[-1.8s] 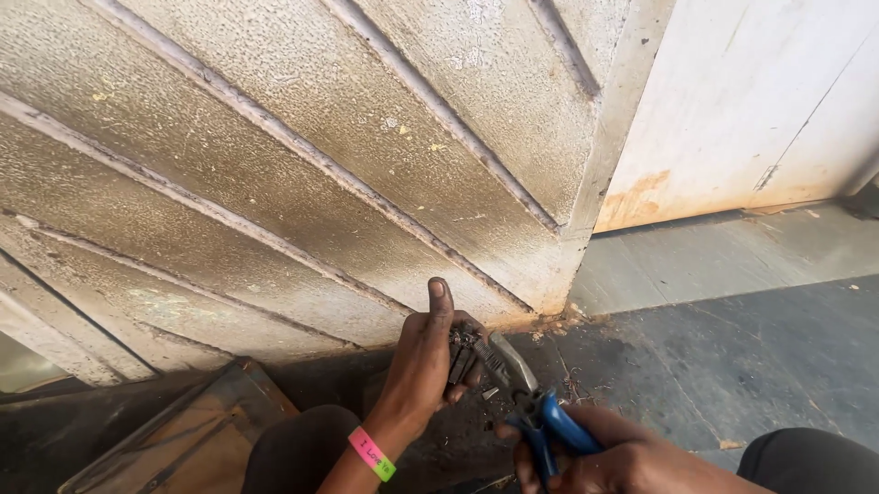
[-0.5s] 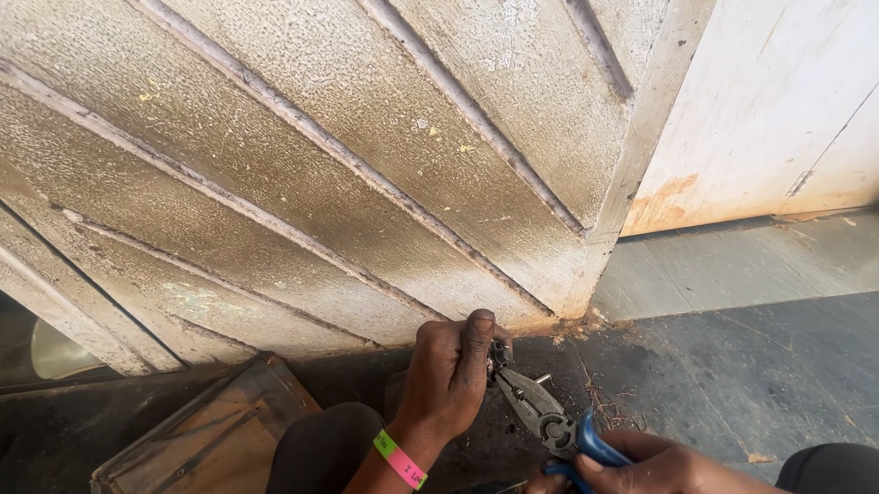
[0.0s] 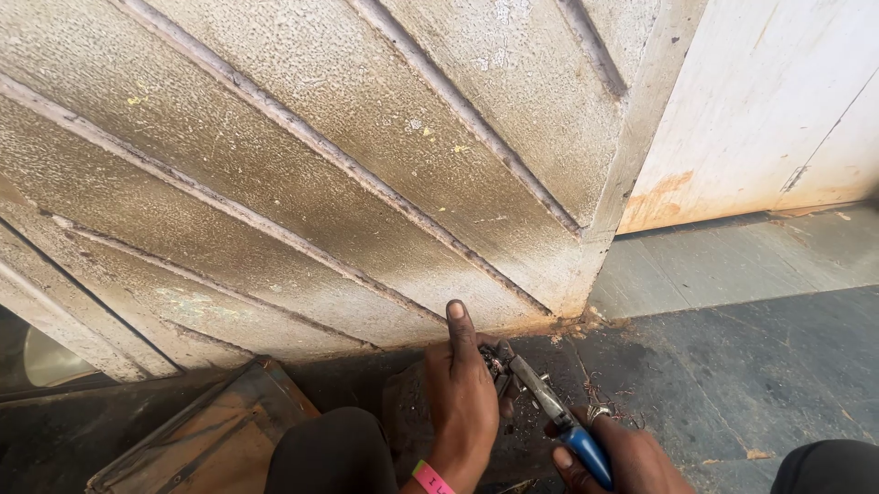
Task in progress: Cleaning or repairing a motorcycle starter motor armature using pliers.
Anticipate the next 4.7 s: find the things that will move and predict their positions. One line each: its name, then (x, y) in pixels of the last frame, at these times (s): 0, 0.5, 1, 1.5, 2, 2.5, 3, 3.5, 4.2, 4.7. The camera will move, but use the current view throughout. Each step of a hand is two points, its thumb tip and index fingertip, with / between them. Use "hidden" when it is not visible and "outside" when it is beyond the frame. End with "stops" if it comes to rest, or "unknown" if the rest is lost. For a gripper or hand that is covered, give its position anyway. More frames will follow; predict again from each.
starter motor armature: (496, 368) (499, 374) (494, 384) (506, 419) (517, 417) (518, 397) (530, 396) (529, 399) (531, 366) (514, 345)
blue-handled pliers: (563, 423) (569, 411) (606, 351) (639, 385) (629, 388) (628, 382) (623, 385) (615, 381) (605, 373) (605, 367)
left hand: (464, 309)/(514, 357) (446, 307)/(512, 366) (442, 308)/(504, 378) (461, 319)/(521, 417) (478, 322)/(540, 422) (482, 308)/(540, 401) (484, 306)/(546, 398) (493, 312)/(544, 396) (481, 317)/(548, 336) (485, 316)/(549, 335)
right hand: (551, 449)/(561, 421) (559, 439)/(560, 431) (611, 372)/(572, 379) (620, 392)/(602, 400) (653, 385)/(616, 396) (633, 390)/(593, 404) (635, 385)/(603, 391) (627, 392)/(595, 403) (621, 407)/(582, 409) (615, 402)/(574, 409)

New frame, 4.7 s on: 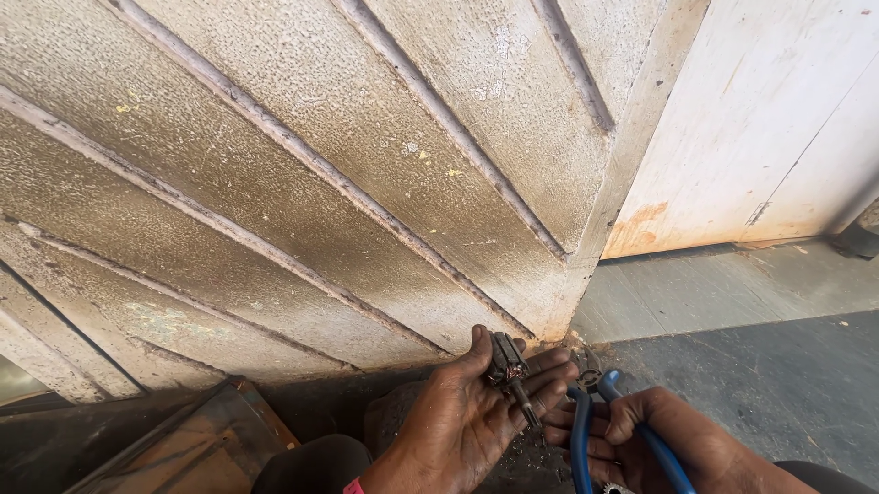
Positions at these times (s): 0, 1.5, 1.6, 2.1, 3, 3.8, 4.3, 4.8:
starter motor armature: (507, 365) (475, 356) (479, 354) (483, 366) (454, 372) (476, 377) (482, 388) (563, 349)
blue-handled pliers: (595, 387) (525, 420) (521, 418) (524, 417) (628, 366) (554, 436) (558, 427) (612, 372)
left hand: (478, 336)/(541, 355) (452, 326)/(477, 341) (456, 327)/(468, 341) (473, 323)/(499, 353) (466, 335)/(479, 365) (478, 316)/(505, 376) (488, 322)/(501, 383) (588, 331)/(562, 389)
right hand: (605, 423)/(564, 430) (561, 482)/(543, 462) (564, 486)/(542, 462) (546, 486)/(546, 460) (667, 442)/(617, 392) outside/(561, 476) outside/(548, 465) (645, 434)/(615, 410)

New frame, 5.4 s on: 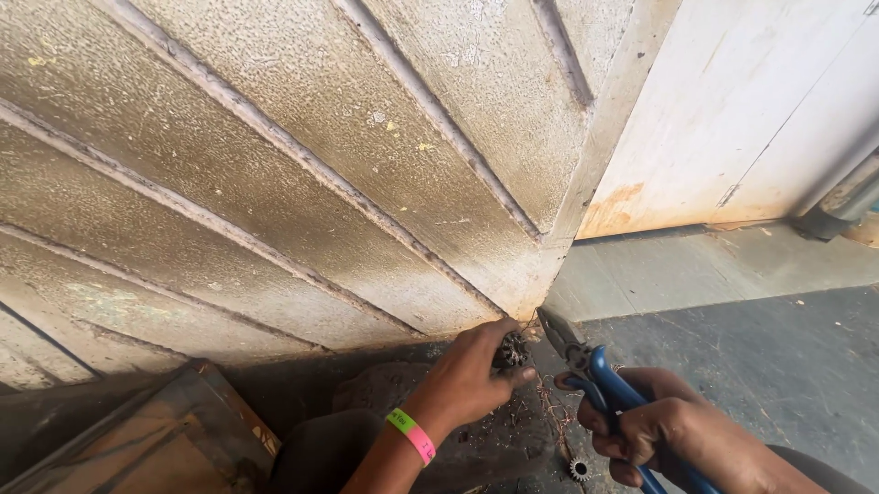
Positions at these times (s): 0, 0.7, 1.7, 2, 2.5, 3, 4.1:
starter motor armature: (511, 351) (510, 381) (505, 328) (495, 334) (439, 308) (463, 342) (416, 337)
blue-handled pliers: (585, 366) (573, 368) (554, 377) (538, 387) (563, 400) (628, 406) (513, 403)
left hand: (538, 383)/(508, 330) (525, 400)/(524, 354) (491, 320)/(515, 315) (502, 329)/(517, 328) (424, 308)/(433, 296) (447, 322)/(472, 335) (420, 311)/(434, 313)
right hand: (629, 440)/(598, 422) (612, 449)/(585, 428) (630, 459)/(543, 401) (580, 463)/(525, 418) (586, 448)/(570, 422) (634, 422)/(632, 421) (552, 453)/(530, 426)

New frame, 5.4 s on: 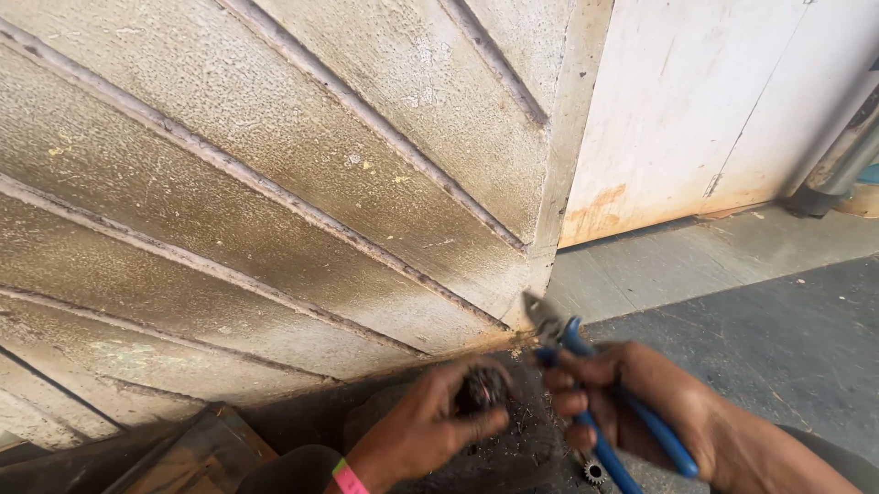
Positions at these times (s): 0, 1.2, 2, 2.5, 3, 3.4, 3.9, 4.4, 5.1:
starter motor armature: (481, 392) (459, 371) (417, 348) (435, 356) (445, 357) (456, 357) (471, 378) (466, 398) (491, 389)
blue-handled pliers: (560, 343) (598, 393) (551, 362) (522, 403) (514, 399) (525, 377) (525, 378) (502, 390) (536, 363)
left hand: (505, 410)/(502, 401) (475, 410)/(477, 353) (410, 331)/(426, 342) (435, 335)/(445, 345) (447, 335)/(451, 364) (468, 336)/(465, 375) (485, 358)/(456, 390) (459, 361)/(471, 376) (477, 355)/(499, 378)
right hand: (576, 350)/(555, 359) (601, 410)/(604, 416) (572, 378)/(566, 389) (553, 430)/(544, 420) (534, 426)/(534, 424) (541, 385)/(519, 409) (531, 386)/(518, 406) (521, 414)/(533, 416) (561, 390)/(561, 398)

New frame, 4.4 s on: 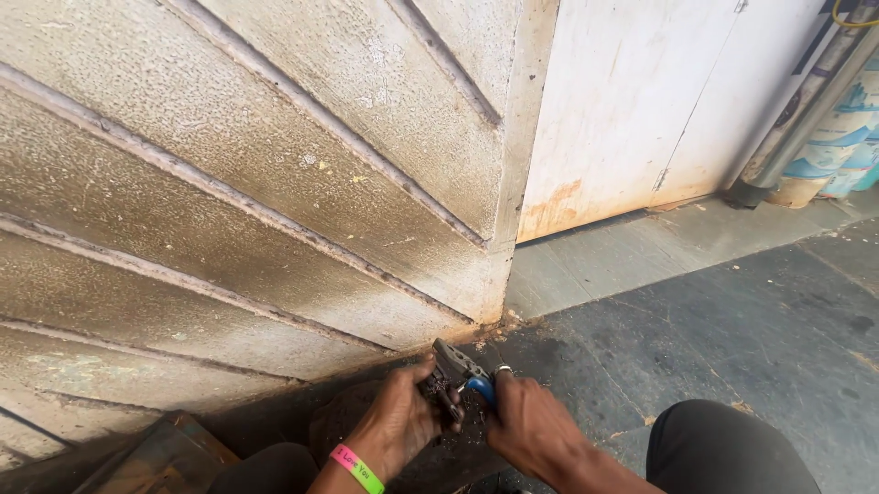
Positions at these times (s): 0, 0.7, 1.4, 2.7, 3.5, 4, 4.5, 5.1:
starter motor armature: (439, 390) (463, 379) (424, 353) (398, 361) (410, 360) (418, 368) (420, 374) (411, 366)
blue-handled pliers: (474, 380) (507, 352) (515, 330) (512, 351) (492, 360) (490, 360) (487, 350) (496, 360)
left hand: (431, 354)/(444, 368) (449, 347)/(470, 368) (444, 371)/(430, 340) (420, 361)/(418, 364) (430, 362)/(432, 363) (437, 365)/(441, 372) (433, 355)/(433, 395) (435, 369)/(428, 358)
right hand: (494, 402)/(505, 402) (531, 377)/(531, 384) (523, 349)/(528, 354) (542, 376)/(547, 380) (495, 386)/(510, 367) (496, 386)/(502, 362) (505, 357)/(512, 364) (491, 371)/(506, 366)

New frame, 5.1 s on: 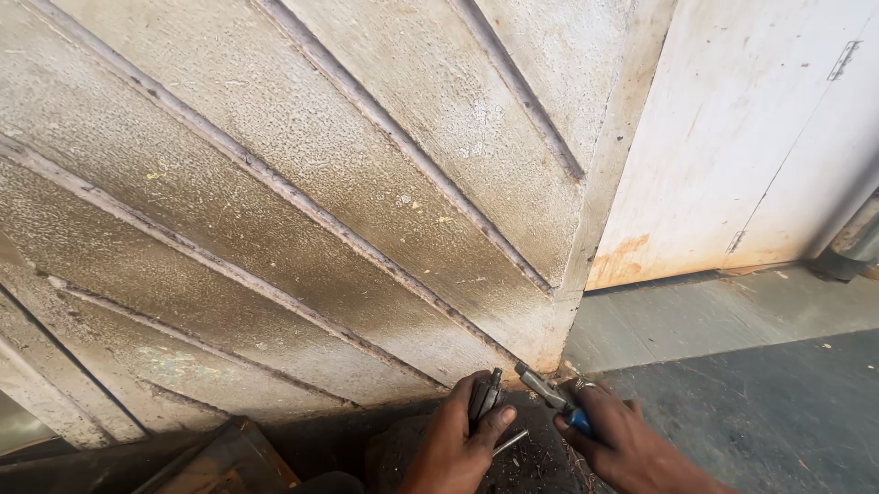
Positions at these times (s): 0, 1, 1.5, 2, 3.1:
starter motor armature: (486, 399) (492, 394) (494, 430) (504, 441) (454, 444)
blue-handled pliers: (567, 406) (554, 414) (576, 350) (638, 418) (644, 415)
left hand: (513, 406)/(501, 394) (512, 398)/(502, 388) (506, 434)/(490, 437) (530, 457)/(517, 426) (444, 457)/(440, 419)
right hand: (563, 417)/(576, 413) (542, 431)/(553, 408) (604, 366)/(607, 367) (648, 418)/(663, 424) (657, 436)/(668, 440)

